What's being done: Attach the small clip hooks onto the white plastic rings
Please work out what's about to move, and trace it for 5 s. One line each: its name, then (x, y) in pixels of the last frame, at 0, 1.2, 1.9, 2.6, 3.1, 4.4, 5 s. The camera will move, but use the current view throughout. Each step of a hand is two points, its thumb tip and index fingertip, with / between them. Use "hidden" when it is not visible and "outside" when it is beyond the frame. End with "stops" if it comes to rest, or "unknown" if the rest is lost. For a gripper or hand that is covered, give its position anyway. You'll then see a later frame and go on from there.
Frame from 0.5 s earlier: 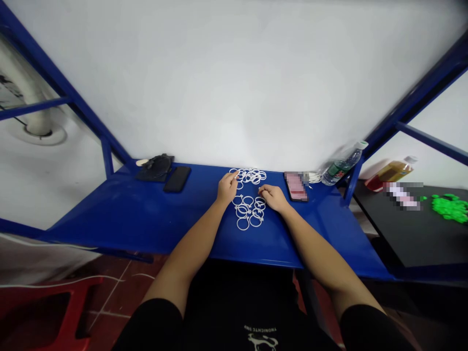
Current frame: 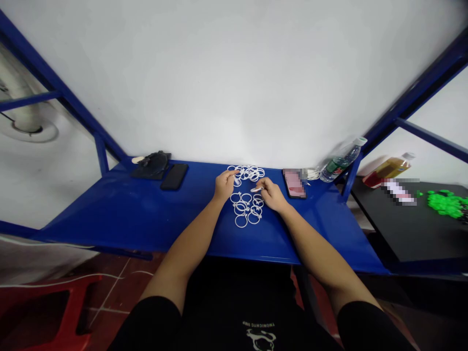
white plastic ring: (257, 189) (258, 199) hidden hidden hidden hidden hidden
left hand: (230, 175)/(239, 171) (240, 188)/(244, 180) (240, 186)/(243, 185) (235, 178)/(239, 176) (241, 180)/(244, 177) (240, 181)/(245, 179) (241, 186)/(245, 192)
right hand: (262, 190)/(256, 186) (256, 189)/(252, 175) (255, 189)/(252, 179) (259, 182)/(260, 173) (266, 180)/(260, 181) (257, 197)/(249, 196) (253, 193)/(248, 194)

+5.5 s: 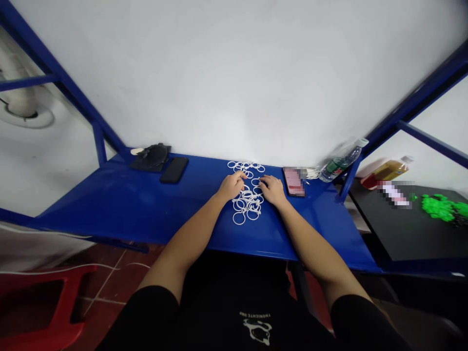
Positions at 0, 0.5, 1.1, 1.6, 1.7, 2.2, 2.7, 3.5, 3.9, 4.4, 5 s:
white plastic ring: hidden hidden hidden (236, 170) (236, 170) (236, 172) (237, 174) (245, 182) (249, 186) hidden hidden
left hand: (240, 181)/(247, 180) (246, 180)/(249, 177) (249, 185)/(250, 186) (237, 169)/(237, 164) (236, 170)/(236, 166) (236, 170)/(236, 169) (233, 174)/(237, 174) (245, 180)/(249, 177) (246, 182)/(250, 174) (241, 181)/(244, 172) (234, 168)/(234, 163)
right hand: (260, 183)/(258, 180) (258, 187)/(257, 188) (252, 190)/(249, 188) (266, 181)/(261, 179) (268, 184)/(260, 181) (259, 187)/(255, 186) (261, 186)/(256, 183) (260, 188)/(255, 187) (261, 188)/(257, 190) (264, 188)/(256, 184) (249, 181)/(245, 178)

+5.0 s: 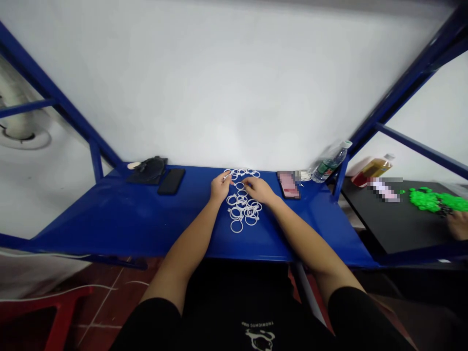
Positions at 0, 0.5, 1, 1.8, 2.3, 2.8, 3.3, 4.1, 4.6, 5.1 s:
white plastic ring: (227, 175) (224, 172) (229, 180) (230, 185) (236, 186) (238, 188) hidden hidden hidden hidden
white plastic ring: hidden (243, 175) (253, 189) (253, 190) (253, 190) (253, 190) (253, 190) hidden hidden hidden
white plastic ring: hidden hidden hidden hidden hidden (255, 173) (249, 178) (253, 190) (253, 191) hidden
left hand: (230, 175)/(230, 171) (224, 171)/(225, 169) (233, 178)/(234, 179) (233, 183)/(239, 184) (236, 188)/(242, 191) (239, 190)/(245, 190) (247, 191)/(248, 188) (250, 191)/(252, 190) (238, 175)/(236, 174) (233, 173)/(234, 172)
right hand: (246, 186)/(241, 184) (240, 179)/(240, 180) (260, 182)/(259, 185) (264, 190)/(259, 193) (259, 196)/(253, 195) (252, 180)/(250, 178) (252, 177)/(246, 176) (252, 191)/(250, 187) (253, 184)/(251, 178) (252, 187)/(252, 181)

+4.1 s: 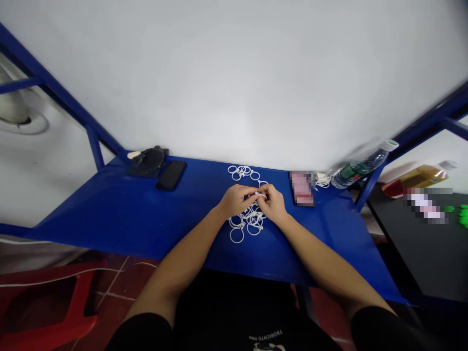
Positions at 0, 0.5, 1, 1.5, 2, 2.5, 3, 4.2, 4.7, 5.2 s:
white plastic ring: (236, 176) (239, 176) (238, 176) (240, 177) (240, 182) (250, 186) (251, 191) hidden hidden hidden
white plastic ring: (254, 175) (254, 175) (254, 175) (254, 175) (254, 175) (254, 175) (254, 175) (254, 175) (255, 175) (265, 185)
left hand: (256, 196)/(258, 194) (243, 176)/(241, 174) (237, 173)/(238, 172) (239, 177)/(241, 174) (238, 180)/(243, 179) (242, 189)/(249, 188) (240, 183)/(243, 177) (237, 183)/(241, 180) stops
right hand: (258, 196)/(257, 191) (260, 186)/(258, 179) (259, 189)/(259, 182) (255, 192)/(258, 181) (261, 189)/(258, 183) (264, 186)/(258, 183) (264, 188)/(257, 186) (260, 187)/(254, 186) (253, 181)/(252, 172) (266, 184)/(262, 184)

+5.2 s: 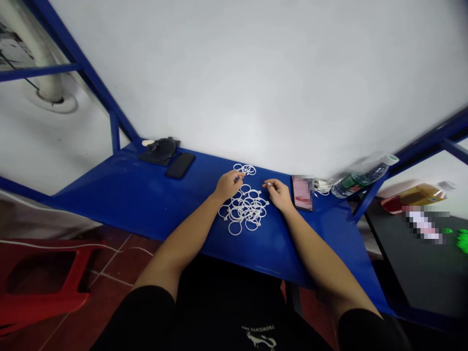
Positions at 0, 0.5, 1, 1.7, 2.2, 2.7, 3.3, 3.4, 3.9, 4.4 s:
white plastic ring: hidden hidden (238, 167) (242, 167) (241, 170) (257, 180) (260, 183) (260, 185) (253, 179) (238, 169)
left hand: (240, 179)/(245, 176) (239, 179)/(245, 179) (242, 185)/(248, 188) (244, 174)/(245, 169) (244, 169)/(243, 172) (261, 188)/(260, 179) (257, 189)/(265, 183) (256, 190)/(266, 184) (255, 179)/(257, 175) (236, 165)/(239, 164)

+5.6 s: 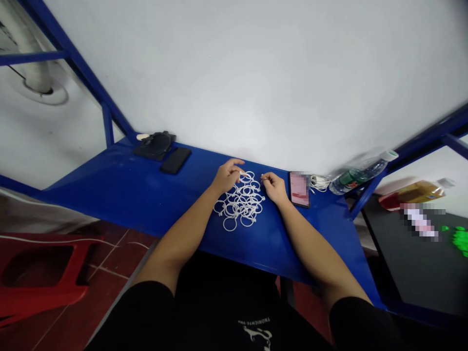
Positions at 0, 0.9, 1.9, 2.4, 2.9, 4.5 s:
white plastic ring: (249, 175) (249, 175) (249, 175) (252, 177) (255, 184) (261, 192)
left hand: (238, 172)/(245, 165) (236, 175)/(238, 176) (239, 168)/(241, 164) (239, 169)/(242, 165) stops
right hand: (265, 179)/(261, 178) (265, 180)/(257, 179) (253, 183)/(249, 178) (257, 181)/(253, 176) (253, 185)/(250, 178) (272, 171)/(270, 166)

